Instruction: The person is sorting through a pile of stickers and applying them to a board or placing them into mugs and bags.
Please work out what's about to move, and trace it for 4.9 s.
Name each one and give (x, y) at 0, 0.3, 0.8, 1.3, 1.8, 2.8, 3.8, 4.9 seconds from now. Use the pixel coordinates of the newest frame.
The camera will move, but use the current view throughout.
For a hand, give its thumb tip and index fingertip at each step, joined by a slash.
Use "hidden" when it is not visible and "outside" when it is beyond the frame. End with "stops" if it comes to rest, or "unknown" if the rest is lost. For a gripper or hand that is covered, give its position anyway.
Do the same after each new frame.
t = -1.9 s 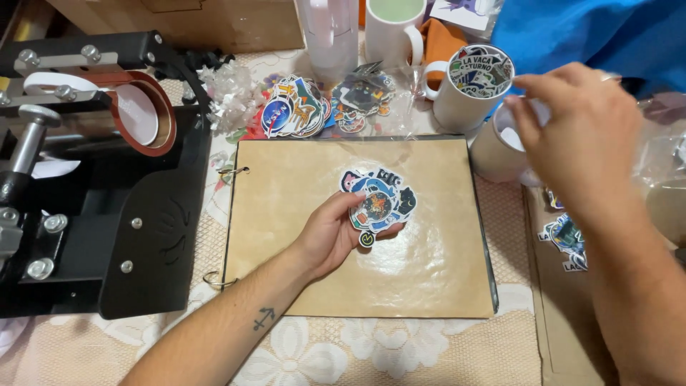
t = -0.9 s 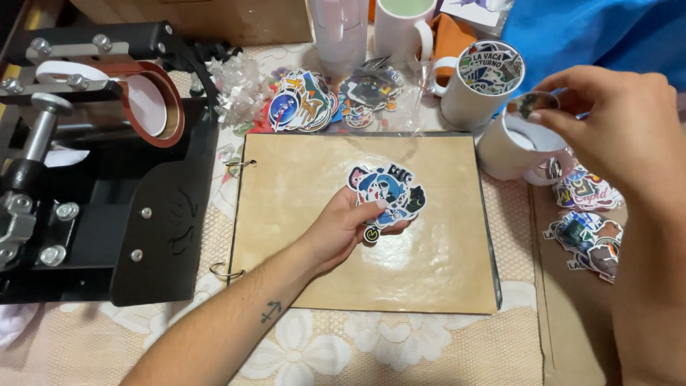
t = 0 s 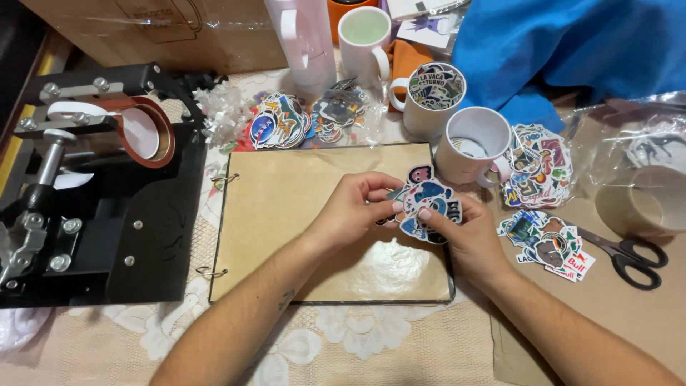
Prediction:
handful of assorted stickers: (424, 206) (441, 198) (419, 251) (446, 206) (410, 275) (392, 305) (407, 280) (428, 230)
small pink and dark blue sticker: hidden hidden hidden hidden (349, 210) (409, 193) (492, 148) hidden
black bubble lettering sticker with smiley: hidden hidden hidden (405, 204) hidden hidden hidden (387, 235)
left hand: (401, 207)/(407, 189) (411, 200)/(418, 187) (458, 154)/(472, 138) (390, 200)/(396, 193) (343, 234)/(340, 209) (412, 201)/(410, 192) (466, 147)/(476, 148) (389, 162)/(393, 164)
right hand: (420, 209)/(426, 199) (432, 196)/(439, 193) (413, 256)/(415, 248) (434, 201)/(443, 197) (406, 280)/(405, 269) (403, 309)/(394, 295) (408, 283)/(406, 272) (417, 227)/(422, 210)

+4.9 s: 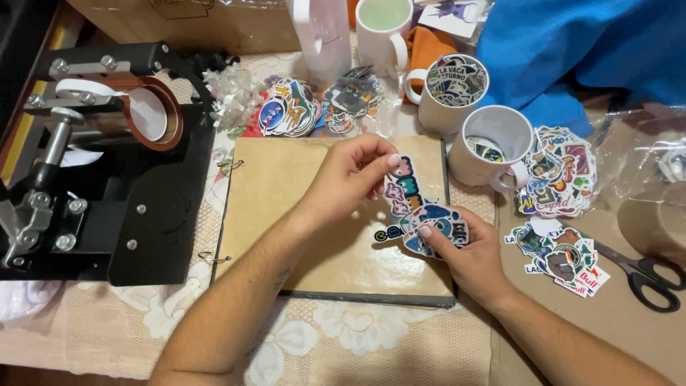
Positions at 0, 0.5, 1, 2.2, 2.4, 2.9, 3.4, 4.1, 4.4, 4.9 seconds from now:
handful of assorted stickers: (433, 231) (424, 239) (439, 229) (430, 230) (429, 230) (419, 250) (436, 232) (410, 255) (398, 306) (430, 266)
long multicolored lettering sticker: (404, 187) (454, 134) (489, 134) stops
brown capybara sticker: hidden hidden hidden (418, 191) (419, 189) (485, 150) hidden hidden hidden hidden
blue and white striped sticker: hidden hidden hidden hidden hidden hidden hidden (436, 195) (509, 255) (520, 247)
black bubble lettering sticker with smiley: (390, 233) (388, 249) (394, 234) (387, 227) (384, 234) (376, 255) (392, 229) hidden hidden hidden
left hand: (397, 159)/(401, 161) (428, 102)/(430, 96) (472, 144)/(471, 118) (405, 182)/(407, 180) (410, 175)/(413, 174) (475, 132)/(475, 129) (449, 167)/(454, 175) (429, 181)/(436, 181) (518, 245)/(519, 241) (455, 208)/(462, 215)
right hand: (422, 227)/(429, 209) (418, 239)/(419, 223) (430, 226)/(432, 212) (419, 230)/(424, 215) (419, 231)/(422, 219) (408, 255)/(407, 244) (425, 231)/(429, 227) (415, 259)/(410, 252) (421, 316)/(403, 297) (423, 269)/(422, 257)

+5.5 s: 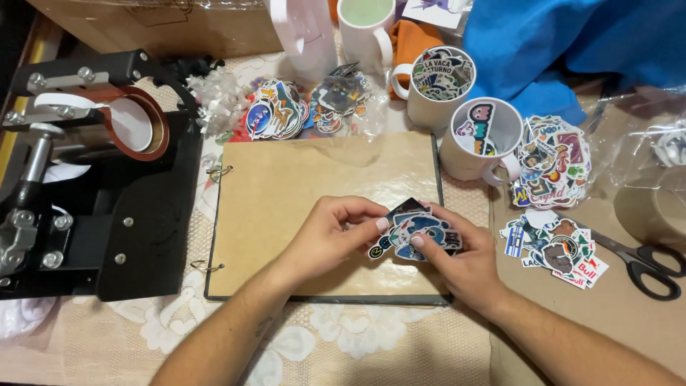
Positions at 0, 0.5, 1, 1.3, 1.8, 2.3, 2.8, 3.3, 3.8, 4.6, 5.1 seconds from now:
handful of assorted stickers: (420, 234) (421, 250) (413, 251) stops
blue square sticker: hidden (396, 208) hidden hidden hidden hidden (389, 197) (392, 198) (397, 205) (400, 204) (421, 193)
red and white triangle sticker: hidden hidden hidden hidden (410, 209) (424, 206) (387, 223) (393, 220) (396, 229) stops
dark rectangular portrait sticker: (407, 209) (390, 192) (383, 225) (380, 222) (385, 226) (367, 191) (379, 190) (380, 189) (386, 194) (392, 185) (385, 178)
black bubble lettering sticker with smiley: (383, 246) (377, 223) hidden hidden hidden (373, 203) (392, 213) (395, 213) (398, 214) (400, 212) (395, 206)
left hand: (384, 225)/(393, 217) (370, 202)/(375, 198) (365, 219)/(368, 221) (364, 217)/(363, 218) (369, 222)/(366, 225) (357, 199)/(355, 190) (376, 210)/(373, 198) (384, 214)/(380, 198) (389, 221)/(383, 199) (392, 226)/(387, 190) (388, 224)/(378, 181)
right hand: (413, 235)/(421, 204) (407, 249)/(405, 234) (397, 252)/(402, 226) (399, 239)/(409, 204) (427, 212)/(421, 207) (443, 203)/(441, 193) (400, 216)/(399, 209) (406, 210)/(412, 193) (410, 207)/(412, 205) (413, 206)/(416, 200) (435, 195)/(442, 187)

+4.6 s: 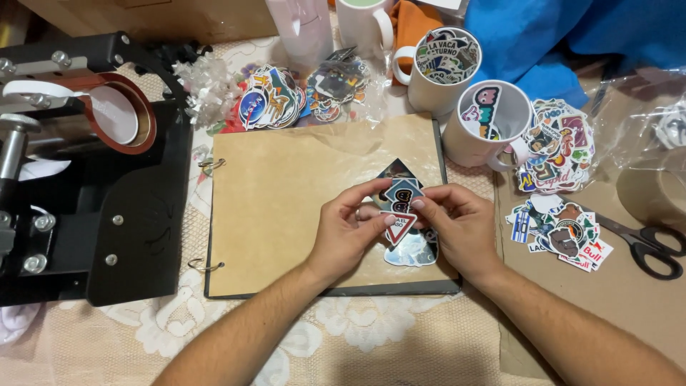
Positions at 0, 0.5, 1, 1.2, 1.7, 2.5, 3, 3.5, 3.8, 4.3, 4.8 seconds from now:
handful of assorted stickers: (412, 246) (412, 246) (412, 246) (412, 246) (412, 246) (412, 246) (412, 246) (412, 246) (412, 246) (406, 235) (399, 193)
blue square sticker: (404, 196) (427, 184) (571, 226) (570, 226) (567, 226) hidden hidden hidden hidden hidden hidden
blue square sticker: hidden (398, 176) (409, 189) (422, 207) (420, 207) (569, 233) stops
red and white triangle sticker: (398, 225) (394, 221) (402, 233) (409, 243) (407, 246) (402, 233) (511, 125) hidden hidden hidden hidden
dark rectangular portrait sticker: (393, 176) (386, 169) (395, 180) (410, 195) (409, 195) (400, 189) (530, 73) (514, 97) (493, 114) stops
black bubble lettering sticker with smiley: (402, 204) (397, 198) (407, 208) (417, 224) (414, 225) (409, 215) (532, 108) hidden hidden hidden hidden
left hand: (394, 219)/(388, 182) (391, 216)/(379, 173) (399, 226)/(391, 179) (404, 236)/(405, 199) (403, 238)/(407, 200) (400, 227)/(395, 182) (502, 118)/(537, 70) (494, 129)/(519, 109) (457, 196)/(464, 175) (401, 268)/(395, 211) (387, 197)/(390, 180)
right hand: (415, 198)/(418, 191) (440, 185)/(445, 177) (588, 213)/(598, 207) (539, 209)/(547, 203) (432, 207)/(433, 193) (582, 239)/(593, 228) (550, 124)/(562, 108) (536, 98)/(533, 83) (511, 120)/(518, 103) (418, 267)/(404, 200) (393, 207)/(404, 165)

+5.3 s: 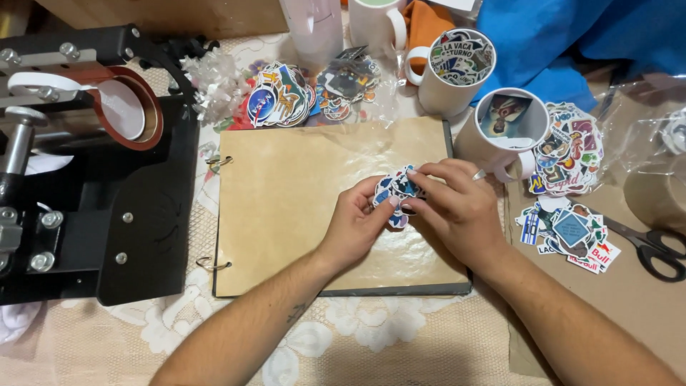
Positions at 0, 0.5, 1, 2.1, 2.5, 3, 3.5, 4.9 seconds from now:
teal blue cartoon sticker: (408, 184) (519, 115) hidden hidden hidden hidden hidden hidden
black and white illustrated sticker: hidden (413, 187) (413, 186) (500, 117) hidden hidden hidden hidden
blue and purple patterned sticker: hidden hidden hidden (397, 190) (394, 193) (403, 193) (444, 195) (573, 241)
left hand: (398, 199)/(402, 180) (395, 197)/(400, 188) (394, 197)/(397, 190) (407, 217)/(397, 171) (402, 219)/(399, 190) (398, 211)/(404, 187) (395, 206)/(398, 172) (393, 200)/(403, 190)
right hand: (408, 199)/(407, 173) (534, 115)/(531, 111) (506, 132)/(523, 109) (530, 112)/(553, 86) (404, 207)/(401, 195) (407, 205)/(410, 189) (466, 216)/(449, 212) (408, 211)/(409, 196)

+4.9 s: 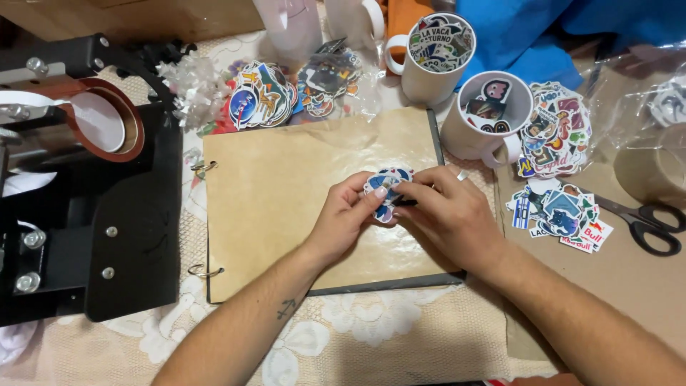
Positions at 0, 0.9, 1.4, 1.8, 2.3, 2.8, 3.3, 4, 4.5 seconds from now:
light blue and white sticker: (376, 183) (380, 179) (392, 186) (446, 145) hidden hidden hidden hidden hidden
blue cartoon sticker with hearts: hidden hidden hidden hidden hidden (387, 176) (390, 179) (394, 183) (494, 110)
left hand: (382, 192)/(393, 181) (388, 193)/(395, 179) (400, 211)/(397, 190) (396, 204)/(396, 181) (394, 202)/(396, 180) (383, 180)/(394, 181) (373, 174)/(384, 179) stops
right hand: (397, 202)/(397, 186) (394, 198)/(391, 182) (400, 204)/(394, 186) (456, 160)/(448, 151) (404, 195)/(399, 193) (392, 189)/(388, 177) (406, 206)/(397, 206) (396, 198)/(402, 170) (507, 111)/(521, 98)

